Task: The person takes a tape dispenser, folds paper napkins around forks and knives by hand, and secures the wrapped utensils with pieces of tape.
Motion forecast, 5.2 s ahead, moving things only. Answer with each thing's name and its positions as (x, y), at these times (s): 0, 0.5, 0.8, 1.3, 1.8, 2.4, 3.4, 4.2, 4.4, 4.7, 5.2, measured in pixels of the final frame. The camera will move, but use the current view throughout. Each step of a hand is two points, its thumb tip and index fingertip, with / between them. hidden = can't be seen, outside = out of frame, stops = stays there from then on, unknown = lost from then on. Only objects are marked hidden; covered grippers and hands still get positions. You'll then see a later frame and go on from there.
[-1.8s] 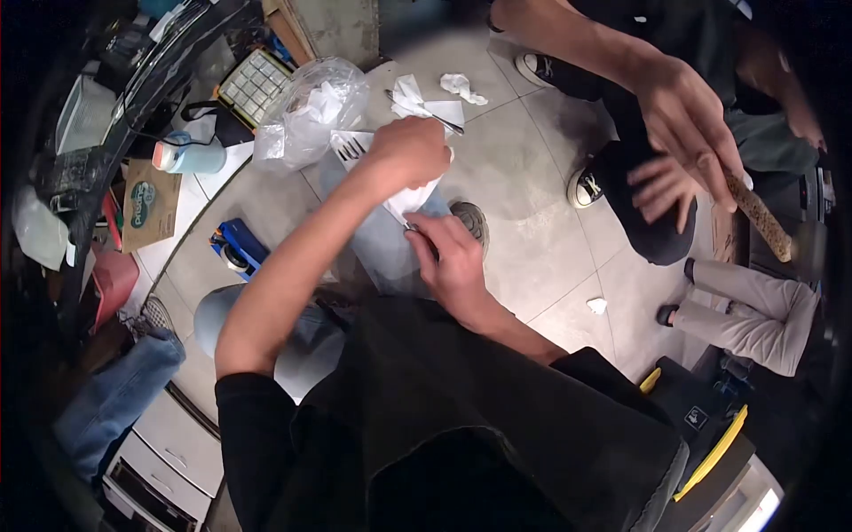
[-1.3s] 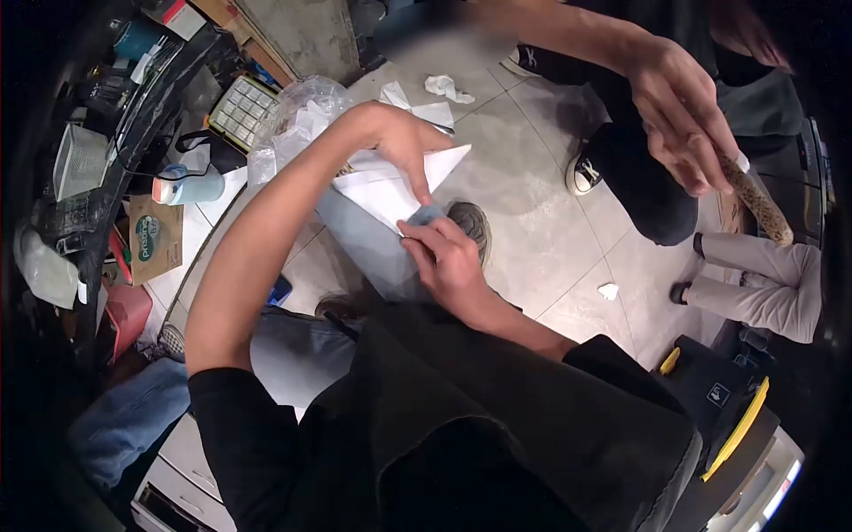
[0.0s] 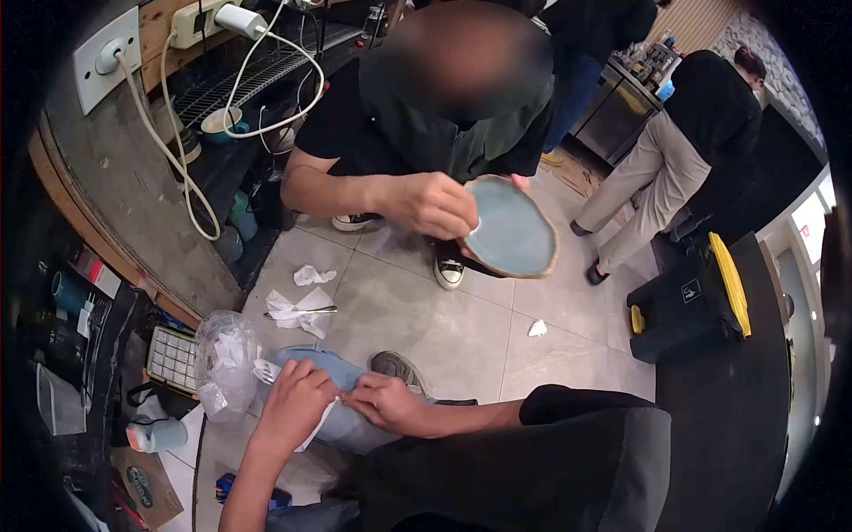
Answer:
white napkin-wrapped fork and knife: (296, 386) (294, 381) (306, 385) (304, 369) (248, 330) (147, 337) (164, 337) (194, 427) (191, 409) (195, 400) (208, 395)
left hand: (333, 400)/(329, 398) (327, 402)/(327, 399) (328, 392)/(329, 390) (337, 400)/(334, 398) (307, 409)/(290, 391) (167, 365)/(184, 344) (198, 384)/(194, 361) (174, 396)/(187, 385) (153, 393)/(174, 392) (216, 418)/(201, 389) (211, 422)/(212, 398)
right hand: (351, 408)/(350, 403) (350, 402)/(355, 389) (355, 399)/(358, 388) (361, 399)/(367, 390) (305, 365)/(304, 368) (191, 342)/(192, 357) (220, 349)/(219, 369) (241, 419)/(221, 411) (240, 400)/(225, 396) (236, 399)/(218, 394) (234, 392)/(227, 396)

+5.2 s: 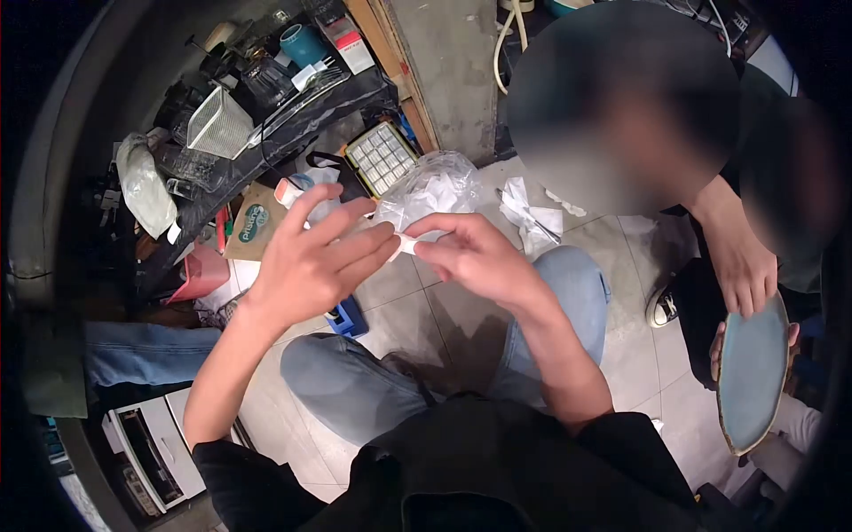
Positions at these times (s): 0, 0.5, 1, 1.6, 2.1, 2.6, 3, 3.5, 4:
white napkin-wrapped fork and knife: (386, 233) (370, 199) (366, 186) (353, 197) (358, 202) (360, 206) (428, 181) (435, 182) (429, 238)
left hand: (365, 259)/(388, 241) (361, 303)/(326, 245) (370, 212)/(388, 228) (356, 207)/(363, 209) (364, 221)/(368, 220) (374, 215)/(361, 223) (255, 286)/(261, 278) (332, 329)/(336, 331) (329, 340)/(333, 340)
right hand: (417, 251)/(405, 246) (420, 219)/(422, 229) (418, 215)/(413, 226) (397, 226)/(384, 264) (385, 221)/(382, 247) (387, 220)/(386, 262) (446, 198)/(420, 250) (455, 196)/(427, 249) (446, 199)/(415, 252)

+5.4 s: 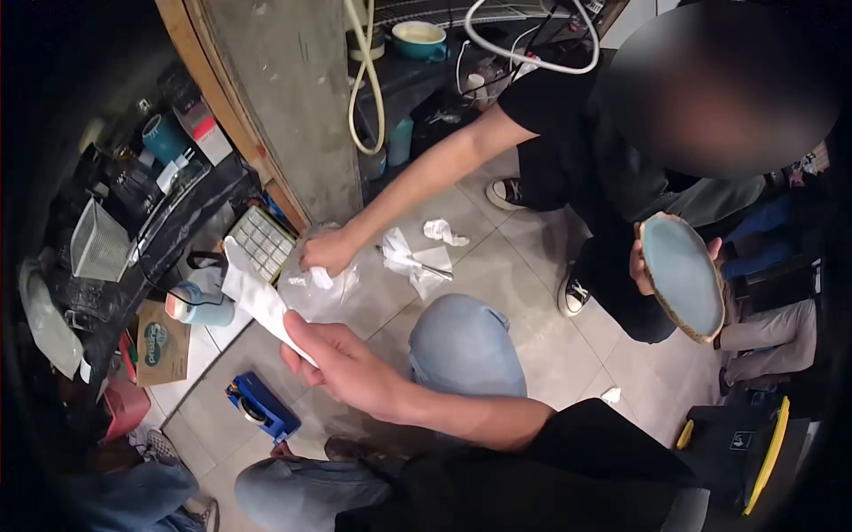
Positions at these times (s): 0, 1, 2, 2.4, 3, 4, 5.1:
white napkin-wrapped fork and knife: (265, 303) (278, 291) (281, 262) (285, 255) (273, 285) (281, 290) (407, 234)
left hand: (265, 436)/(263, 435) (291, 377)/(286, 373) (215, 460)/(206, 458) (193, 393)/(183, 374) (276, 334)/(206, 270) (274, 324)/(233, 272) (190, 358)/(164, 324)
right hand: (292, 314)/(301, 373) (331, 303)/(330, 367) (328, 278)/(319, 332) (306, 271)/(310, 325) (294, 308)/(309, 348) (294, 295)/(302, 348) (425, 265)/(421, 258)

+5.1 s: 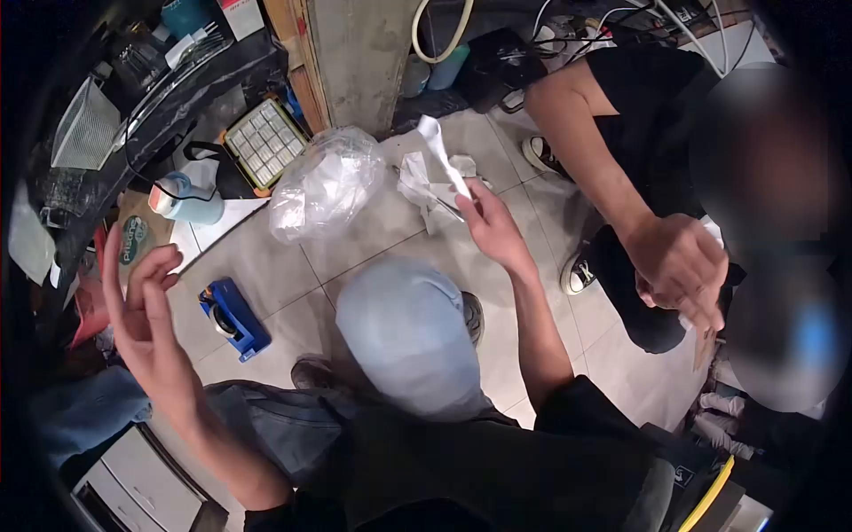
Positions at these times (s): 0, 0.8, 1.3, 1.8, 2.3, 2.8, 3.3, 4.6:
white napkin-wrapped fork and knife: (445, 162) (430, 190) stops
silver table knife: (170, 81) (170, 81) (177, 91) (254, 97) (294, 85) (270, 165) (258, 184) (329, 13)
silver fork: (176, 68) (176, 68) (173, 60) (169, 51) (248, 45) (210, 123) (223, 141) outside
left hand: (155, 274)/(130, 225) (138, 245)/(111, 225) (110, 94)/(113, 80) (154, 70)/(155, 69) (229, 49)/(240, 36) (183, 110)/(197, 100) (208, 126)/(196, 127) (332, 175)/(325, 178)
right hand: (458, 202)/(454, 193) (268, 139)/(258, 122) (181, 88)/(183, 82) (286, 118)/(285, 115) (284, 77)/(252, 67) (232, 132)/(196, 150) (215, 171)/(197, 183) (359, 22)/(337, 46)

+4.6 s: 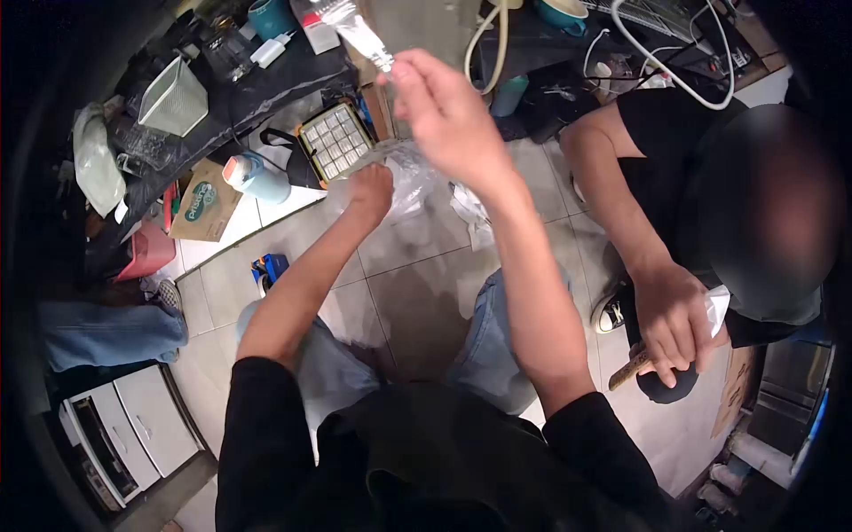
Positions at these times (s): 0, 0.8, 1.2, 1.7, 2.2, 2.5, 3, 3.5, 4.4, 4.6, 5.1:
silver table knife: (379, 55) (331, 64) (232, 126) (207, 128) (332, 249) (473, 274) (524, 269) (471, 293) (463, 265) (474, 267) (504, 271)
silver fork: (366, 44) (312, 56) (217, 121) (191, 120) (354, 221) (489, 273) (525, 257) (474, 291) (474, 263) (478, 264) (504, 268)
white paper napkin: hidden hidden (398, 134) (390, 136) (441, 196) (390, 256) (425, 280) (394, 283) (401, 289) (404, 298) (405, 300)
left hand: (388, 180)/(382, 181) (381, 129)/(381, 116) (336, 116)/(341, 111) (328, 124)/(328, 114) (405, 291)/(425, 265) (382, 296)/(395, 283) (382, 301)/(389, 290) (400, 344)/(415, 328) (361, 324)/(350, 296) (367, 340)/(366, 320) (362, 366)/(367, 352)
right hand: (396, 68)/(383, 83) (353, 84)/(346, 93) (277, 145)/(280, 156) (246, 136)/(245, 161) (414, 277)/(389, 269) (496, 315)/(481, 328) (525, 273)/(514, 279) (458, 311)/(454, 322) (448, 291)/(449, 302) (452, 297)/(455, 308) (484, 294)/(482, 306)

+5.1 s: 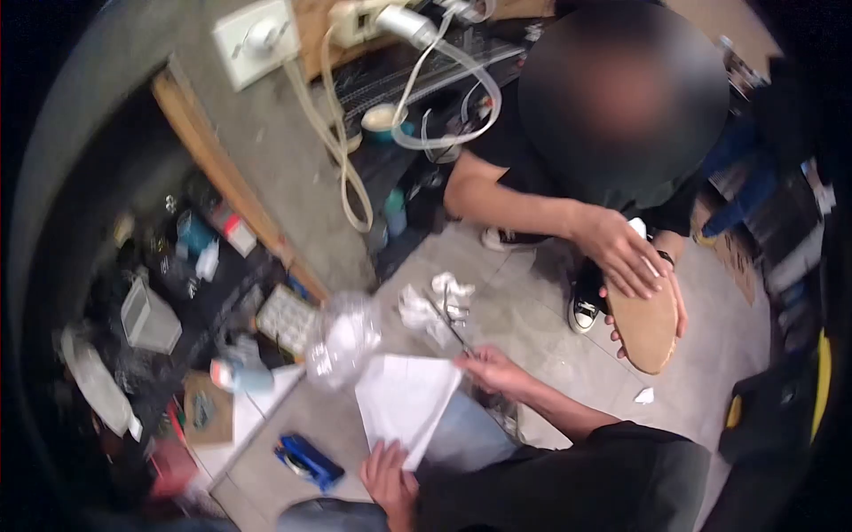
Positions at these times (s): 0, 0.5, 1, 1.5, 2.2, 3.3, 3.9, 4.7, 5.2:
silver table knife: (455, 332) (451, 346) (448, 351) (441, 324) (452, 320) (451, 341) (441, 341) (393, 423) (401, 422)
silver fork: (458, 332) (457, 346) (455, 351) (442, 320) (451, 310) (447, 333) (443, 342) (397, 423) (402, 422)
white paper napkin: (403, 399) (375, 405) (360, 404) (354, 414) (354, 421) (378, 427) stops
left hand: (401, 464)/(399, 452) (359, 410)/(366, 416) (335, 397)/(349, 411) (368, 448)/(344, 437) (366, 465)/(359, 464) (368, 417)/(362, 412) (379, 463)/(369, 463) (379, 415)/(389, 418) (401, 451)/(400, 455)
right hand: (457, 360)/(463, 370) (449, 390)/(438, 363) (430, 378)/(430, 370) (438, 357)/(440, 366) (445, 352)/(446, 356) (452, 372)/(459, 377) (456, 367)/(458, 366) (431, 441)/(424, 430) (433, 445)/(428, 436)

